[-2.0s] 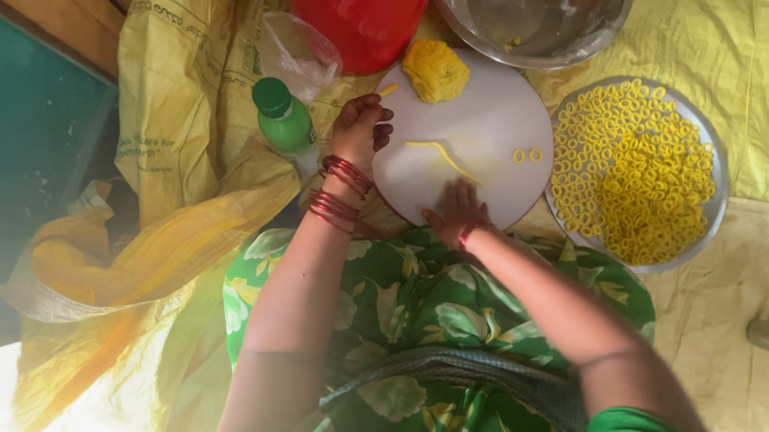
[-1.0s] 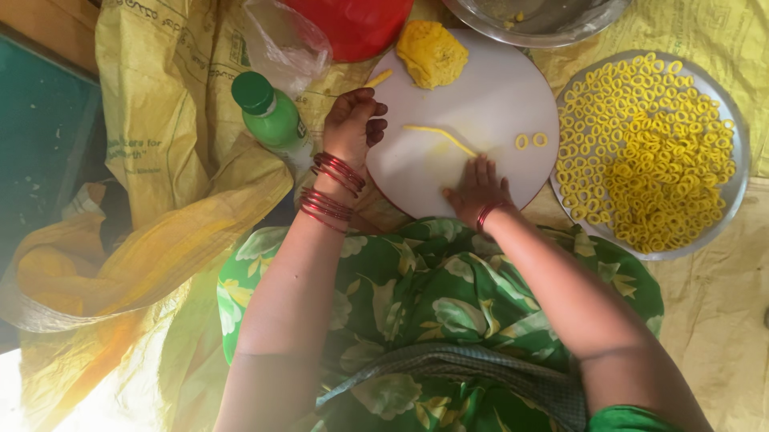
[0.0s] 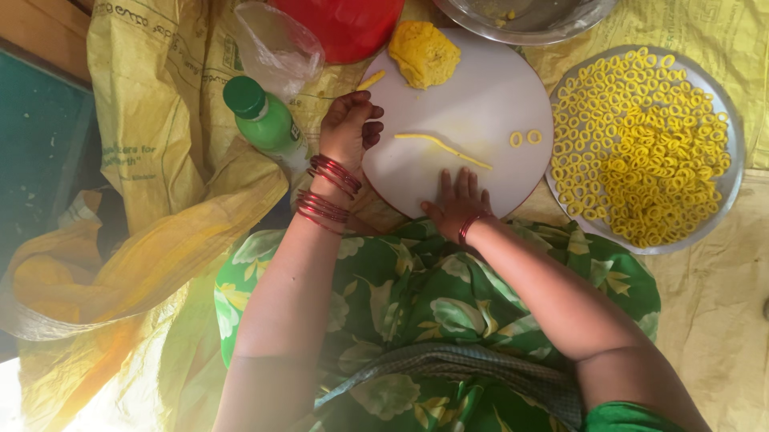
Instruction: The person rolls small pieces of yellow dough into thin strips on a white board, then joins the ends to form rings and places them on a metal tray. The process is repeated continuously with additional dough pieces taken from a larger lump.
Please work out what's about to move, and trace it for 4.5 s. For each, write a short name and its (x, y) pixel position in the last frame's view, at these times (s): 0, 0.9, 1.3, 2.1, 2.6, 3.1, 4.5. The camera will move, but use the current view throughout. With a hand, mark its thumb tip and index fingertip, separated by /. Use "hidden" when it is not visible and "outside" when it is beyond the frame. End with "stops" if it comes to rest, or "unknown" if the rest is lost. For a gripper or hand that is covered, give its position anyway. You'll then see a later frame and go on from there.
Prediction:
long yellow dough strip: (446, 146) (448, 145) (451, 136) (454, 125) (449, 142) (450, 140) (453, 128)
right hand: (424, 204)/(448, 168) (428, 203)/(452, 167) (447, 165)/(478, 133) (444, 159)/(470, 123) (422, 189)/(442, 150) (421, 190)/(439, 152) (420, 155)/(442, 115)

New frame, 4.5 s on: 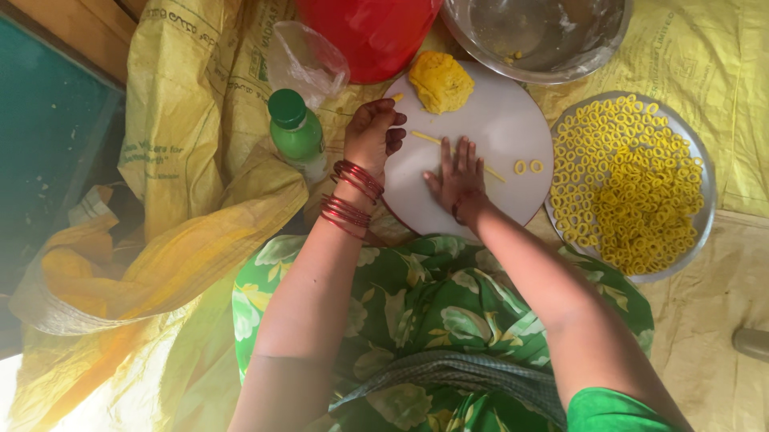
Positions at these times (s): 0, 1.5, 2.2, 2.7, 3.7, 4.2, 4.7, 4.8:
long yellow dough strip: (457, 150) (465, 160) (459, 157) (449, 167) (449, 163) (445, 160) (446, 164) (443, 174)
right hand: (425, 173)/(447, 137) (406, 172)/(422, 134) (396, 163)/(413, 128) (390, 211)/(399, 174) (375, 178)/(389, 137) (368, 189)/(384, 144) (364, 184)/(375, 142) (364, 208)/(369, 167)

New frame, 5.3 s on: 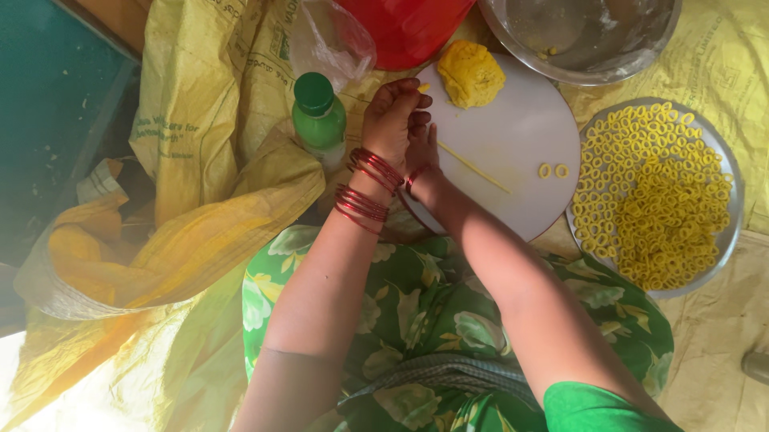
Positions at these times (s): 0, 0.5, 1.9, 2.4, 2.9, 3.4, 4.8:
long yellow dough strip: (465, 163) (458, 171) (468, 178) (467, 177) (455, 166) (455, 166) (445, 151)
left hand: (413, 94)/(415, 85) (411, 92)/(414, 85) (409, 95)/(413, 86) (409, 95)/(412, 89) (417, 103)/(416, 92) (434, 135)/(437, 142) (460, 186)/(465, 177)
right hand: (382, 155)/(393, 118) (363, 223)/(377, 172) (400, 146)/(412, 104) (400, 145)/(414, 108) (537, 157)/(559, 129) (493, 193)/(495, 179) (484, 188)/(475, 190)

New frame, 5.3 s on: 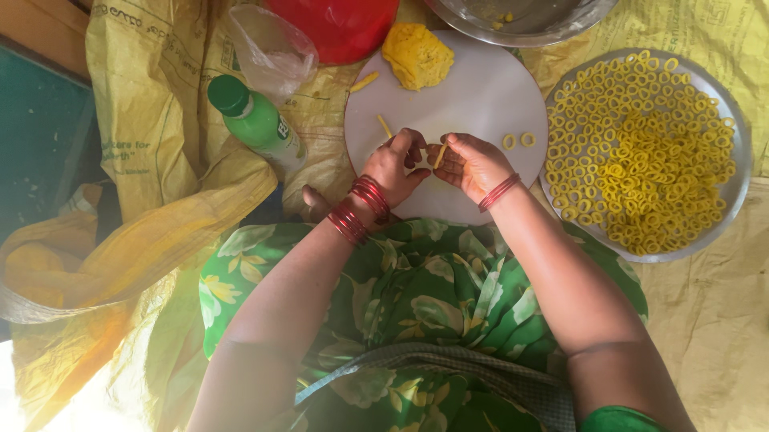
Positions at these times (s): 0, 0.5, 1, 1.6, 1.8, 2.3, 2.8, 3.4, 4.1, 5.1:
long yellow dough strip: (386, 127) (410, 177) stops
left hand: (427, 175)/(420, 145) (425, 160)/(428, 148) (416, 144)/(423, 134) (421, 147)/(424, 139) (424, 151)/(428, 143) (423, 153)/(424, 144) (421, 156)/(422, 146) (418, 149)/(421, 142) (422, 150)/(422, 153) (423, 139)/(430, 143)
right hand: (454, 137)/(446, 139) (455, 136)/(447, 141) (450, 139)/(447, 139) (443, 146)/(437, 146) (441, 150)/(435, 150) (440, 151)/(431, 134) (436, 156)/(436, 131) (437, 154)/(443, 123) (447, 142)/(447, 117) (444, 149)/(451, 118)

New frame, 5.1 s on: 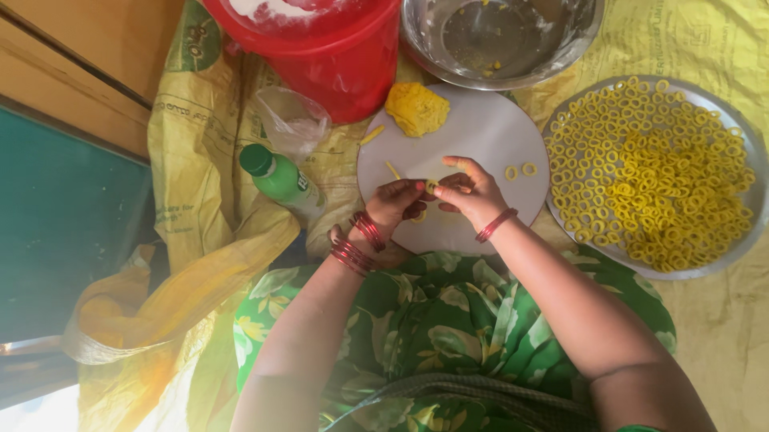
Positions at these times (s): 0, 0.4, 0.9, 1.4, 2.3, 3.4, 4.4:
long yellow dough strip: (394, 172) (394, 172) (394, 172) (394, 172) (414, 216) (416, 222) (416, 222)
small yellow dough piece: (430, 187) (542, 161) (526, 192) stops
left hand: (419, 184)/(428, 187) (413, 182)/(423, 183) (388, 173)/(399, 170) (381, 167)/(391, 164) (412, 220)/(413, 207) (418, 195)/(422, 184) (417, 199)/(420, 191)
right hand: (439, 191)/(443, 163) (539, 165)/(554, 136) (544, 184)/(549, 163) (438, 217)/(432, 211) (423, 209)/(417, 209) (441, 185)/(437, 177) (432, 200)/(428, 174)

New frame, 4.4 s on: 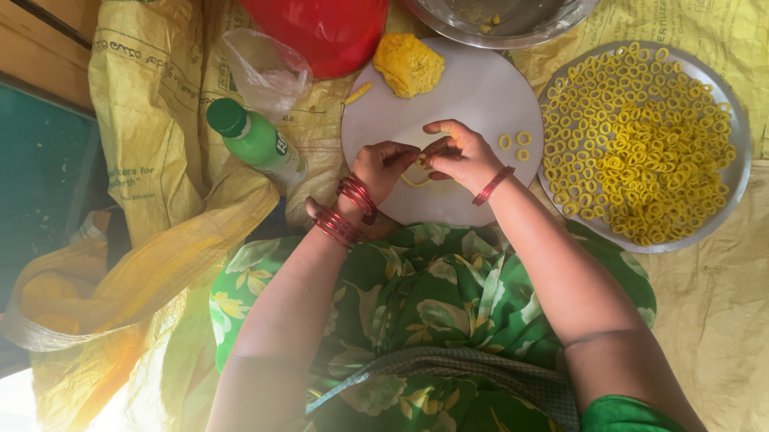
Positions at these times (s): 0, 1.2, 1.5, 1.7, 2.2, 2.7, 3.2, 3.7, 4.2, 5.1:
long yellow dough strip: (411, 184) (411, 184) (411, 184) (411, 184) (411, 184) (411, 184) (393, 167) (404, 174) (405, 178) (414, 184)
small yellow dough piece: (423, 160) (419, 148) (420, 151) (427, 144) (525, 124) (505, 126) stops
small yellow dough piece: hidden hidden hidden hidden hidden hidden hidden hidden (423, 190) (420, 149)
left hand: (413, 159)/(415, 151) (414, 152)/(417, 154) (403, 141)/(416, 149) (405, 142)/(418, 147) (403, 148)/(413, 150) (385, 134)/(395, 135) (386, 150)/(387, 140) (400, 178)/(404, 163) (402, 178)/(399, 171) (412, 157)/(408, 150)
right hand: (429, 160)/(425, 131) (423, 154)/(425, 131) (429, 152)/(430, 130) (440, 146)/(441, 123) (528, 124)/(544, 106) (507, 124)/(505, 116) (406, 180)/(414, 178) (413, 166)/(407, 166) (417, 177)/(412, 178) (432, 139)/(431, 132)

